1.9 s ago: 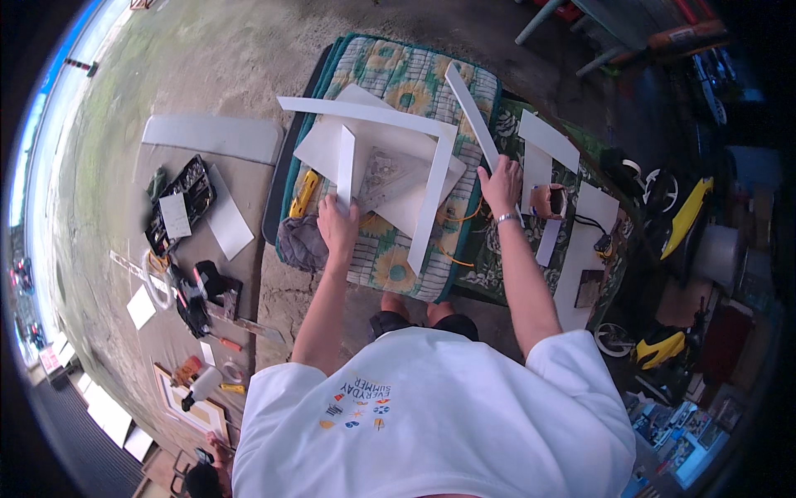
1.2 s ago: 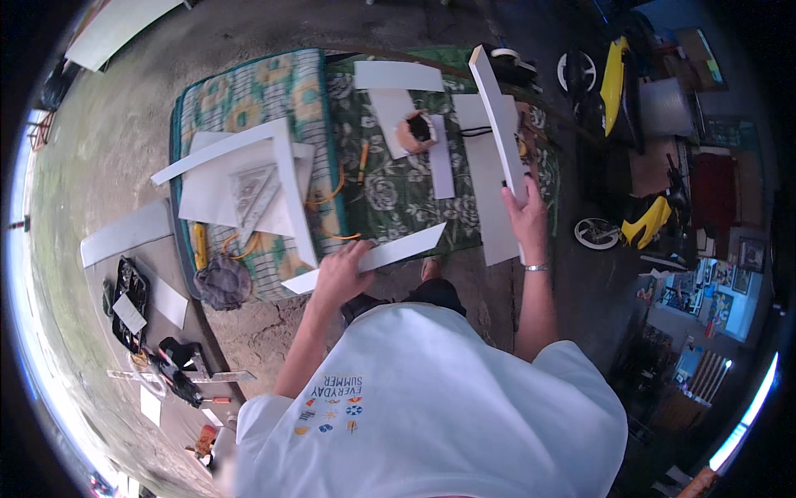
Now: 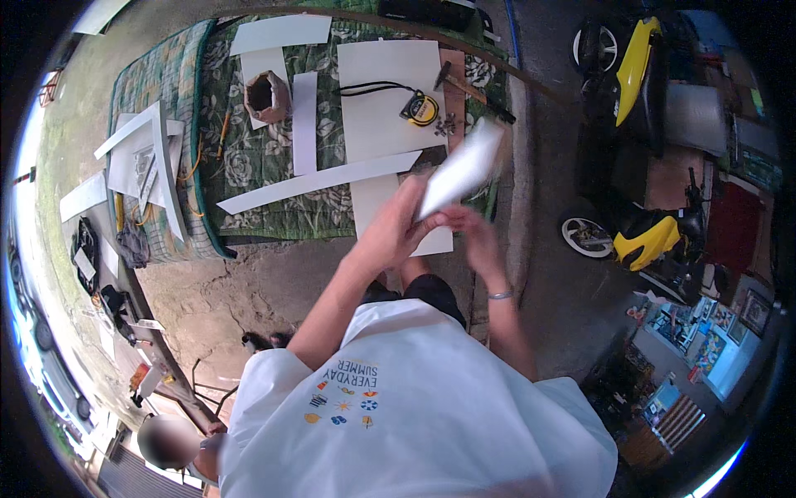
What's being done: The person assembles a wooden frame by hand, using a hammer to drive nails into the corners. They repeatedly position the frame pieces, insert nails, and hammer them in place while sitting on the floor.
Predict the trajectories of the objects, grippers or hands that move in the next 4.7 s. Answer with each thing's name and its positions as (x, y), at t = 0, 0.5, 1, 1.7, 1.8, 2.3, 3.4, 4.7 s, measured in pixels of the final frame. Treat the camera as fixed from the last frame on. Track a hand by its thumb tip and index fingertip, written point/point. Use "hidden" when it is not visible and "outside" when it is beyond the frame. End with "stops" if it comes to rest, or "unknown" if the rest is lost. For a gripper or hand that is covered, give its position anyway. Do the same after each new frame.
long white mitered frame strip: (318, 179) (318, 179) (318, 179) (337, 175) (333, 184) (332, 187) (323, 194) (325, 189)
short white mitered frame strip: (448, 184) (437, 153) (419, 225) (423, 234) (424, 236) (423, 236) (413, 221) (415, 233)
stacked beige and dark square tiles: (429, 164) (429, 164) (429, 164) (429, 164) (429, 164) (429, 164) (433, 183) hidden
left hand: (438, 222)/(433, 194) (405, 178)/(380, 138) (425, 233)/(402, 227) (435, 220)/(412, 202) (434, 223)/(412, 205) (431, 224)/(408, 207) (423, 221)/(394, 175) (426, 208)/(404, 193)
right hand: (466, 222)/(450, 208) (442, 233)/(434, 228) (447, 187)/(448, 175) (419, 169)/(414, 160) (422, 172)/(418, 166) (429, 189)/(405, 175) (444, 188)/(452, 155) (382, 27)/(392, 28)

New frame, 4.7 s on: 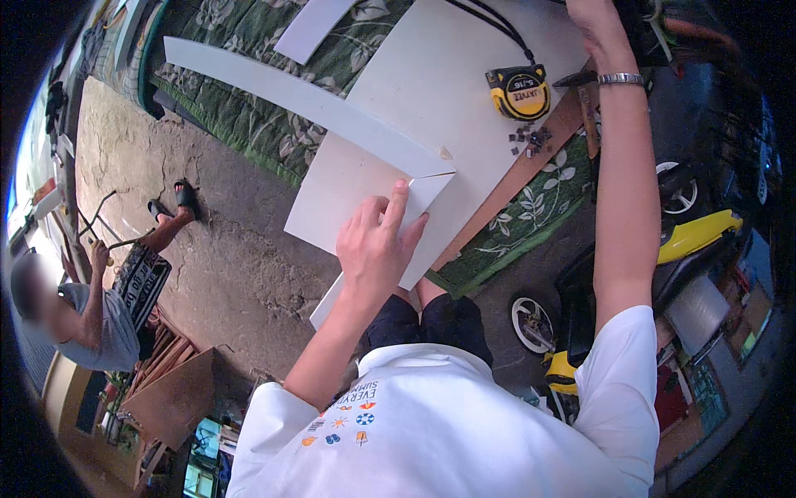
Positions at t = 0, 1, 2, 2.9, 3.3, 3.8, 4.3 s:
long white mitered frame strip: (311, 101) (305, 101) (306, 104) (310, 103) (303, 105) (300, 103) (294, 105)
left hand: (417, 218)/(404, 180) (414, 222)/(430, 141) (416, 221)/(433, 139) (415, 218)/(434, 145) (412, 218)/(422, 147) (403, 213)/(415, 145) (406, 215)/(414, 138)
right hand: outside (432, 180)/(446, 159) (432, 177)/(454, 173) (432, 176)/(450, 167) (683, 114)/(675, 105) (656, 36)/(646, 36) (653, 93)/(652, 92)

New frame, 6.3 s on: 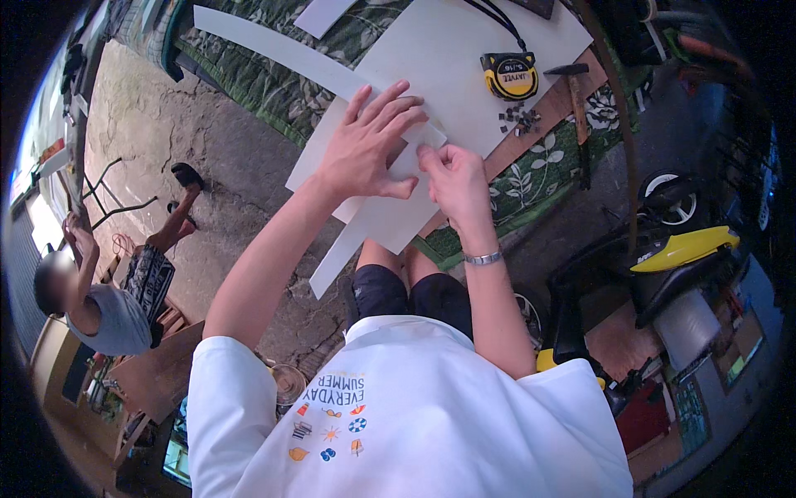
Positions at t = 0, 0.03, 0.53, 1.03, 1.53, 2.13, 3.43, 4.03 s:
right hand: (419, 145)/(425, 170) (417, 145)/(424, 170) (420, 155)/(443, 182) (421, 138)/(462, 151) (434, 170)/(439, 165) (550, 132)/(541, 132) (441, 135)/(458, 99) (462, 133)/(459, 124)

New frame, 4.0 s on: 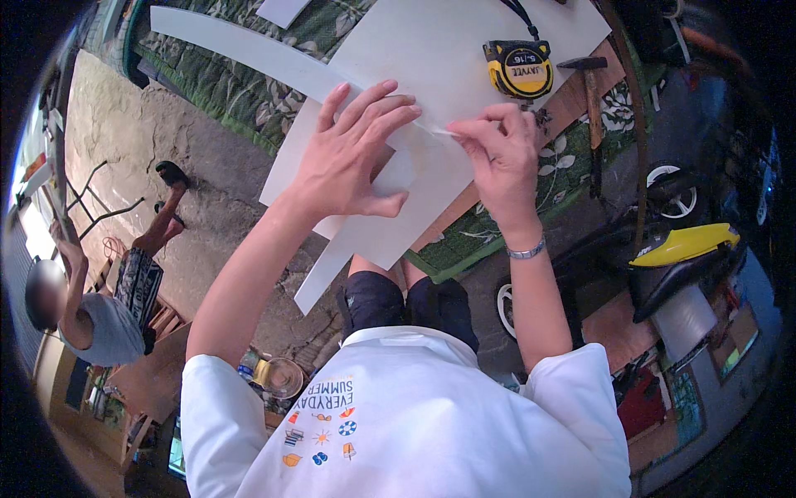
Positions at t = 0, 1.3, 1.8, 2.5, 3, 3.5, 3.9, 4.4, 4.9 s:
right hand: (460, 139)/(457, 129) (458, 144)/(455, 135) (455, 149)/(452, 142) (450, 165)/(440, 136) (458, 159)/(457, 145) (423, 193)/(428, 169) (440, 155)/(451, 156) (453, 146)/(461, 149) (453, 131)/(460, 129)

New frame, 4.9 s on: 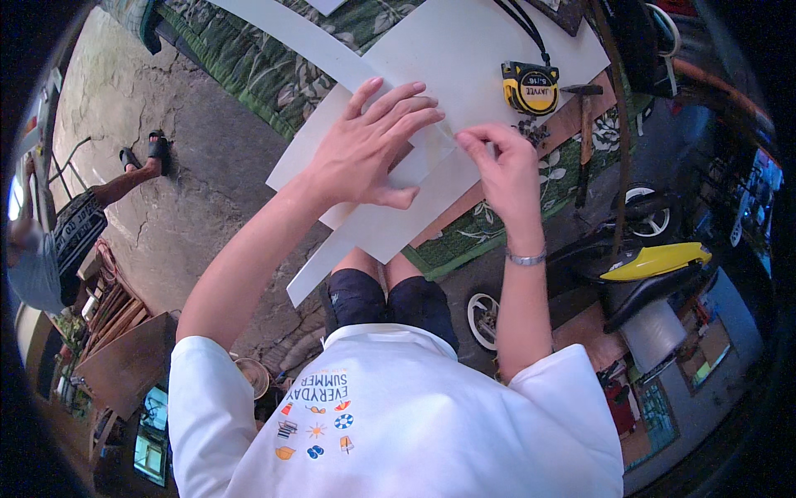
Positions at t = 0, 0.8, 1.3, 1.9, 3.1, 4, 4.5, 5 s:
long white mitered frame strip: (317, 46) (325, 46) (271, 72) (74, 416) (208, 245) (302, 223) (320, 205) (325, 207)
short white mitered frame strip: (363, 217) (369, 219) (351, 252) (37, 175) (173, 66) (396, 78) (406, 88) (402, 87)
stacked beige and dark square tiles: (560, 12) (560, 12) (560, 12) outside (455, 97) (405, 152) stops
left hand: (407, 188)/(440, 112) (401, 164)/(439, 105) (303, 143)/(353, 108) (76, 428)/(49, 347) (201, 266)/(206, 201) (383, 200)/(384, 153) (398, 174)/(448, 119) (407, 177)/(443, 129)
right hand: (463, 135)/(467, 135) (376, 235)/(405, 219) (356, 230)/(363, 222) outside (502, 115)/(487, 114) (429, 183)/(430, 152) (434, 177)/(430, 165) (438, 181)/(428, 170)

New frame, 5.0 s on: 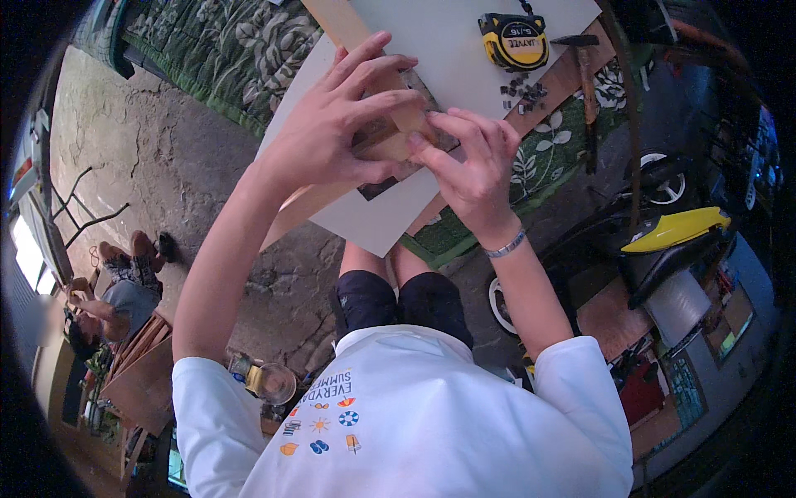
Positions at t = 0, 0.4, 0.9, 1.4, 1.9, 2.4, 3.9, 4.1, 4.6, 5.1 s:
short white mitered frame strip: (371, 62) (374, 59) (361, 56) (374, 58) (376, 59) (385, 67) stops
small metal V-nail: hidden hidden (505, 107) (507, 104) (468, 121) (418, 135) (421, 135) (423, 133) (413, 130) hidden
left hand: (391, 159)/(422, 99) (394, 174)/(422, 103) (393, 165)/(417, 98) (397, 162)/(423, 97) (396, 154)/(427, 99) (410, 165)/(427, 97) stops
right hand: (427, 159)/(414, 148) (427, 158)/(420, 153) (507, 121)/(512, 110) (509, 113)/(513, 106) (472, 125)/(475, 113) (428, 145)/(433, 128) (426, 145)/(426, 123) (428, 140)/(432, 118) (414, 142)/(419, 122) unknown

